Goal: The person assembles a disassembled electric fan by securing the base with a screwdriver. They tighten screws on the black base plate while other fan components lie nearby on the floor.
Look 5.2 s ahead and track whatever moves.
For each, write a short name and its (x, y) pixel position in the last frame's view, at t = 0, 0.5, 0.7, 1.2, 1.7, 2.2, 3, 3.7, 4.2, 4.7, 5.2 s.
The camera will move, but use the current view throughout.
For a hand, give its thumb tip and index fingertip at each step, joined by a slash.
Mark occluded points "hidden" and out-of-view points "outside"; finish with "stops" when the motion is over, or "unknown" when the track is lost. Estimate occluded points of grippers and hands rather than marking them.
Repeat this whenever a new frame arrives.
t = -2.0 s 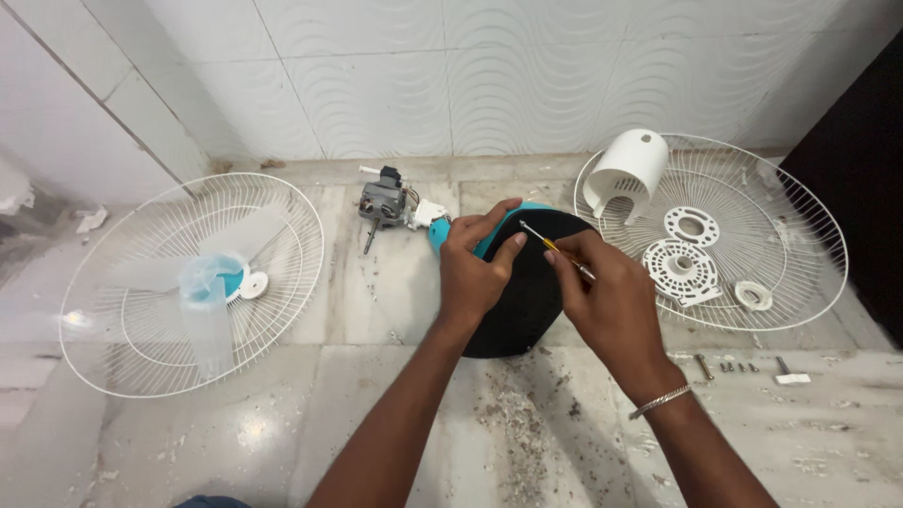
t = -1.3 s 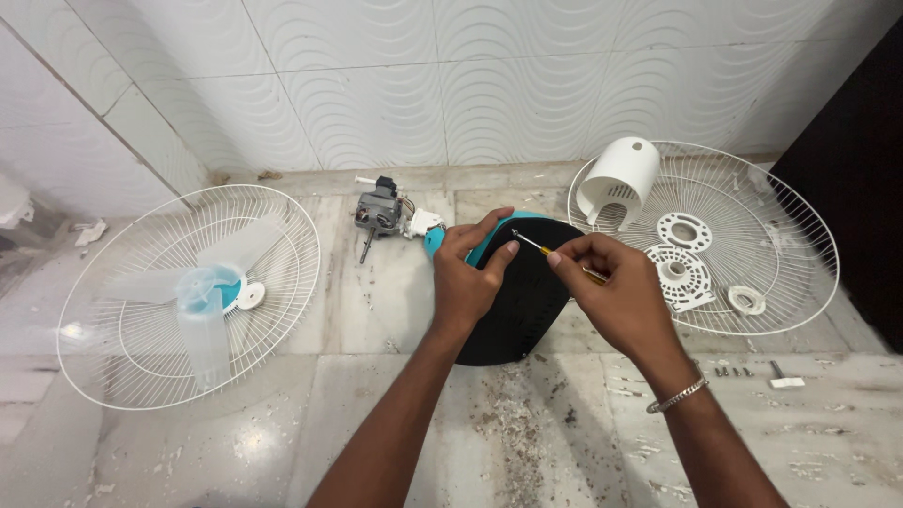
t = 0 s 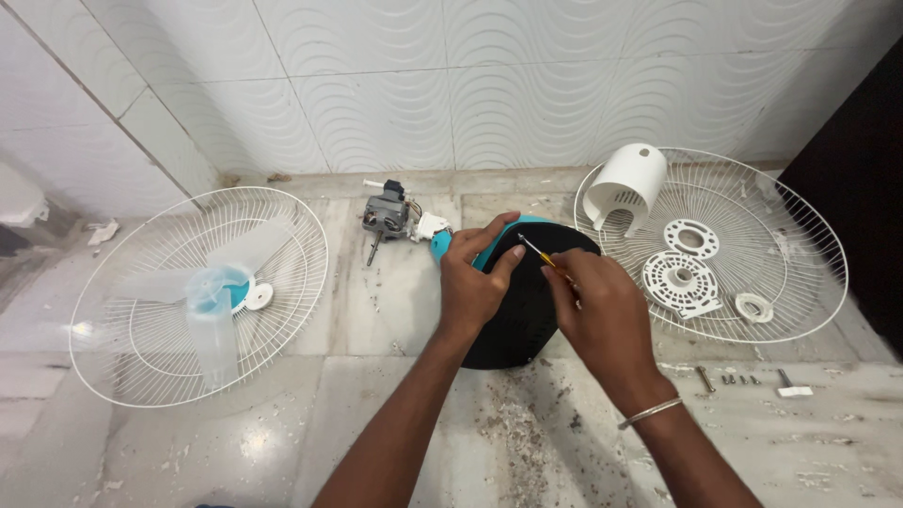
yellow-handled screwdriver: (555, 267) (586, 253) (565, 262) (559, 267) (576, 259) (562, 265) (561, 265) (560, 264) (565, 263) (631, 261) (609, 374)
right hand: (548, 273)/(558, 264) (574, 256)/(580, 250) (559, 265)/(563, 265) (550, 267)/(556, 268) (563, 261)/(576, 252) (555, 267)/(562, 269) (556, 263)/(558, 268) (554, 273)/(566, 257) (555, 273)/(571, 254) (619, 268)/(636, 267) (602, 364)/(611, 361)

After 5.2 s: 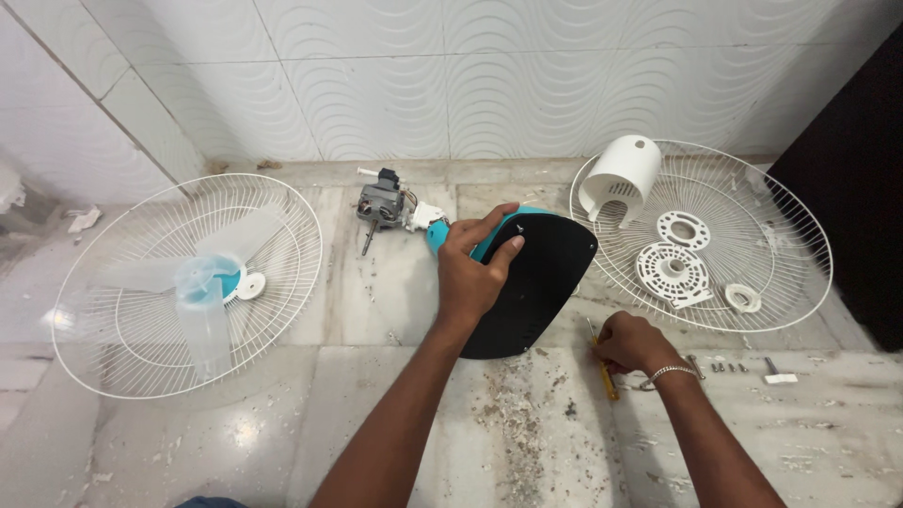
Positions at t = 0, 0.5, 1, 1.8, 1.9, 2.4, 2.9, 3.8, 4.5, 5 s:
small metal screw: (519, 229) (520, 227) (525, 233) (563, 234) (588, 243) (743, 311) hidden hidden hidden hidden
right hand: (596, 352)/(604, 349) (572, 257)/(580, 255) (519, 241)/(528, 231) (565, 248)/(571, 233) (595, 258)/(599, 245) (748, 325)/(754, 316) (772, 350)/(777, 347) (692, 377)/(702, 373) (692, 382)/(705, 379) (700, 342)/(712, 336)

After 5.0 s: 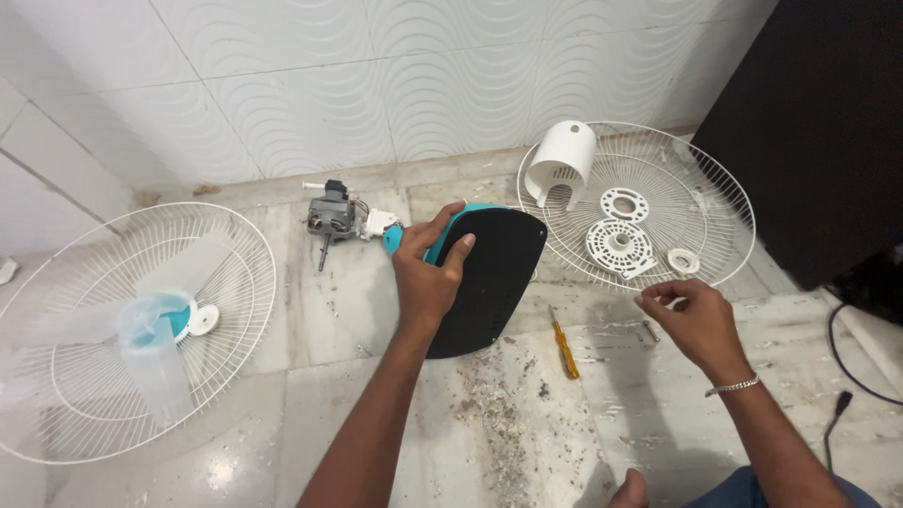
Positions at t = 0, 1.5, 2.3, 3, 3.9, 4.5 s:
black and teal fan base: (480, 282) (445, 316) (427, 305) (438, 299) (449, 280) (457, 275)
yellow-handled screwdriver: (563, 344) (548, 293) (540, 260) (499, 234) (511, 248) (502, 241)
left hand: (471, 240)/(458, 204) (446, 285)/(398, 203) (428, 271)/(402, 237) (433, 273)/(428, 226) (453, 252)/(441, 199) (468, 243)/(459, 189)
right hand: (640, 305)/(650, 298) (552, 302)/(554, 289) (547, 273)/(544, 252) (515, 248)/(512, 228) (517, 250)/(513, 239) (503, 245)/(501, 230)

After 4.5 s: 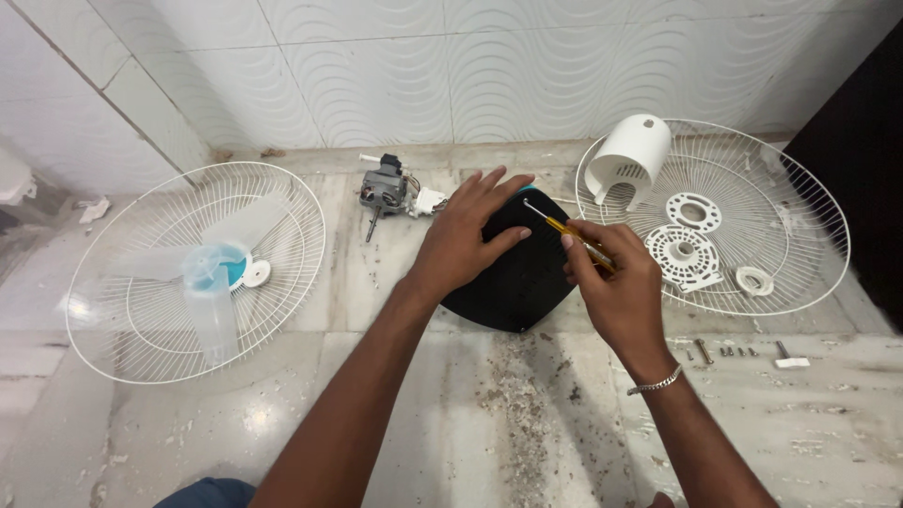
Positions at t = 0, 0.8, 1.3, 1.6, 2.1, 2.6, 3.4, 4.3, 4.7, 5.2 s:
right hand: (568, 240)/(568, 224) (569, 243)/(570, 224) (571, 244)/(574, 226) (567, 246)/(568, 223) (570, 246)/(572, 225) (566, 249)/(567, 224) (570, 240)/(570, 236) (562, 252)/(573, 236) (556, 257)/(571, 232) (558, 242)/(564, 227)

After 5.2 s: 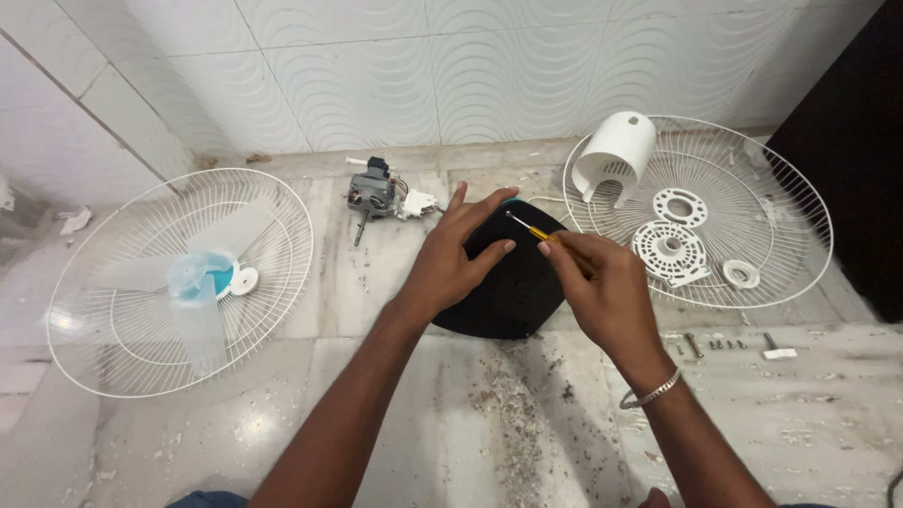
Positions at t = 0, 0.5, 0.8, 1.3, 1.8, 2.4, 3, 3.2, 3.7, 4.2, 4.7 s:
yellow-handled screwdriver: (549, 241) (556, 245) (572, 240) (559, 243) (557, 242) (559, 243) (552, 238) (573, 230) (575, 238) (569, 238) (551, 242)
left hand: (513, 247)/(514, 188) (516, 254)/(517, 198) (515, 250)/(512, 191) (514, 248)/(511, 189) (515, 248)/(511, 189) (519, 249)/(518, 192) (526, 245)/(528, 188) (528, 243)/(529, 188) (533, 245)/(534, 188) (532, 244)/(533, 187) (527, 245)/(527, 186)
right hand: (545, 246)/(550, 232) (558, 265)/(565, 241) (566, 242)/(571, 238) (550, 245)/(556, 238) (550, 246)/(558, 244) (554, 242)/(562, 240) (555, 253)/(555, 231) (563, 239)/(573, 222) (568, 237)/(577, 237) (566, 236)/(568, 245) (549, 255)/(553, 239)

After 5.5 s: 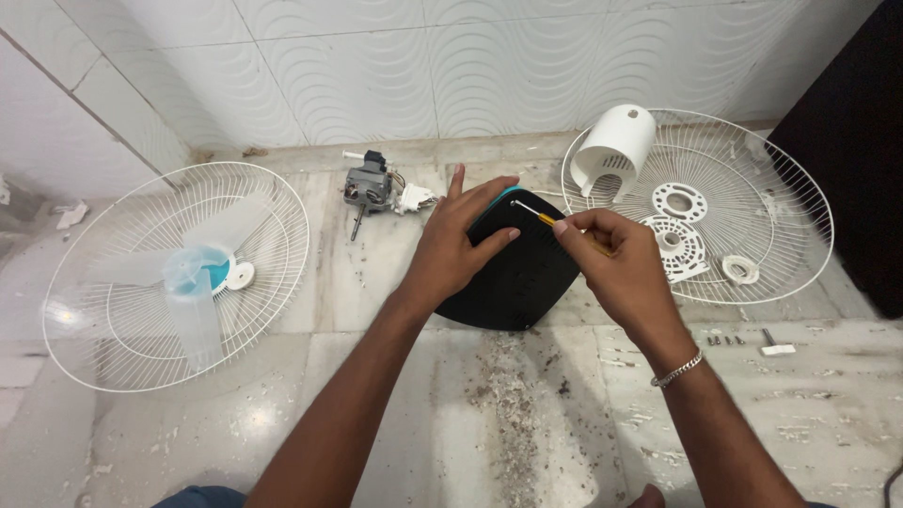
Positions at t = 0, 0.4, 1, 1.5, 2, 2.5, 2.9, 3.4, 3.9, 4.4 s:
yellow-handled screwdriver: (563, 229) (560, 230) (561, 231) (539, 233) (586, 218) (556, 231) (554, 232) (543, 231) (581, 222) (573, 230)
right hand: (562, 228)/(561, 235) (557, 233)/(559, 236) (555, 231)/(558, 232) (536, 245)/(547, 232) (574, 219)/(586, 206) (552, 233)/(552, 235) (548, 230)/(547, 232) (548, 245)/(548, 228) (563, 227)/(572, 207) (564, 229)/(571, 218)

